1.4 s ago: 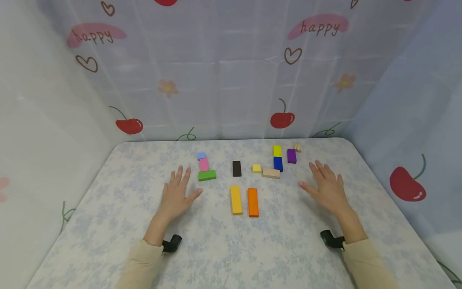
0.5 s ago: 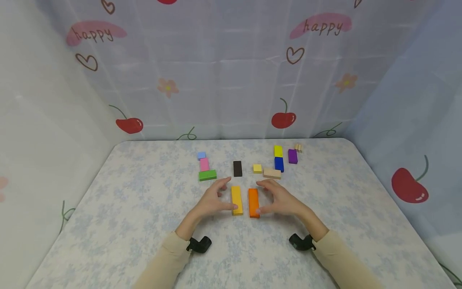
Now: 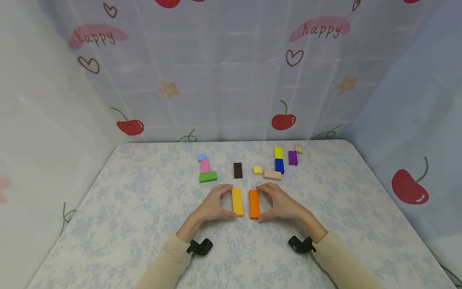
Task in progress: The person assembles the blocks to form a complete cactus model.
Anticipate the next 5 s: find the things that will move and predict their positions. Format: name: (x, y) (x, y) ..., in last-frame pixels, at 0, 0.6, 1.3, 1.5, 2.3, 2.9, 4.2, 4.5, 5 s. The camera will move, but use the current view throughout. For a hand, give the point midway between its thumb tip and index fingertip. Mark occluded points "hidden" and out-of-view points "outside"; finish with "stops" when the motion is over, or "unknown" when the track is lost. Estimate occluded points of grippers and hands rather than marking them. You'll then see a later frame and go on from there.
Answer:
long golden yellow block: (238, 201) (237, 202) (238, 204) (239, 207) (249, 234) stops
left hand: (238, 201) (238, 202) (238, 204) (239, 207) (250, 232) (250, 234) (251, 234) (251, 232) (250, 215)

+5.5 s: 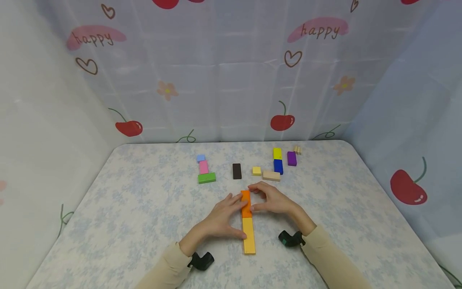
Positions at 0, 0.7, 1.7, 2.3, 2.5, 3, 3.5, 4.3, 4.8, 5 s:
small pale yellow square block: (256, 171) (256, 171) (256, 171) (255, 170) (255, 170) (249, 176) (245, 182) (244, 186) stops
right hand: (250, 198) (251, 193) (260, 168) (259, 171) (258, 170) (251, 176) (247, 182) stops

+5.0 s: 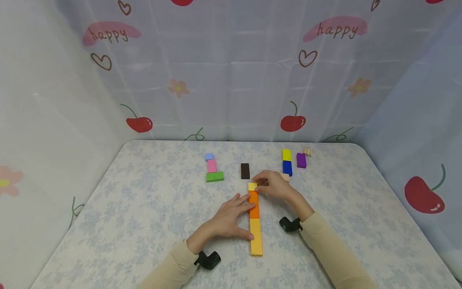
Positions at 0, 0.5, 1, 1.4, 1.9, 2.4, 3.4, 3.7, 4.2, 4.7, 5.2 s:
natural wood rectangular block: (284, 177) (284, 177) (284, 177) (280, 177) (280, 177) (280, 177) (276, 185) (272, 191) (269, 196) stops
right hand: (256, 185) (273, 179) (289, 175) (291, 177) (289, 178) (289, 178) (285, 186) (282, 191) (279, 196) stops

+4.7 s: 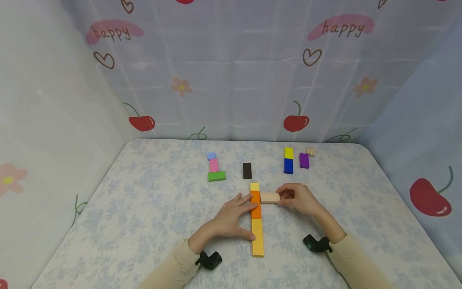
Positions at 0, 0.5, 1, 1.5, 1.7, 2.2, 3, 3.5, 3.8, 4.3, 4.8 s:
right hand: (279, 198) (278, 199) (278, 199) (280, 196) (283, 192) (294, 170) (293, 165) (291, 166) (292, 166) (292, 166) (290, 170)

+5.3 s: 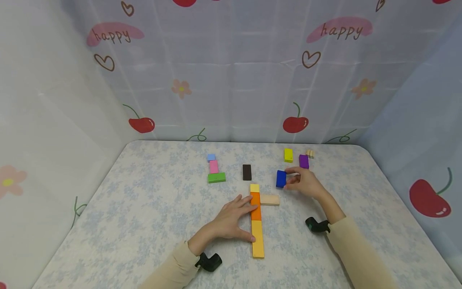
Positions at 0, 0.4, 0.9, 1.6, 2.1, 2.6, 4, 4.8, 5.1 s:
dark blue block: (281, 179) (278, 183) (276, 185) stops
right hand: (287, 179) (284, 182) (282, 185) (281, 187) (281, 187) (281, 187) (286, 176) (294, 149) (293, 150)

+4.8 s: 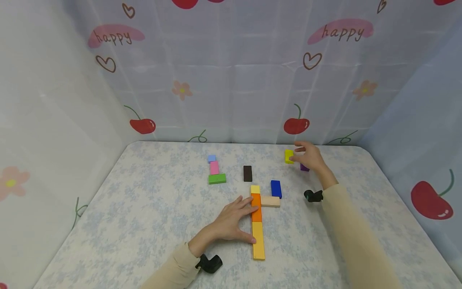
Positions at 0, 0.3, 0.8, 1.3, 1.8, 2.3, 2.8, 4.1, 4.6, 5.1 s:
lemon yellow rectangular block: (289, 157) (289, 157) (289, 156) (288, 157) (286, 156) (284, 157) (280, 160) (274, 172) stops
right hand: (294, 150) (293, 151) (292, 154) (291, 156) (289, 157) (288, 158) (284, 161) (278, 172) stops

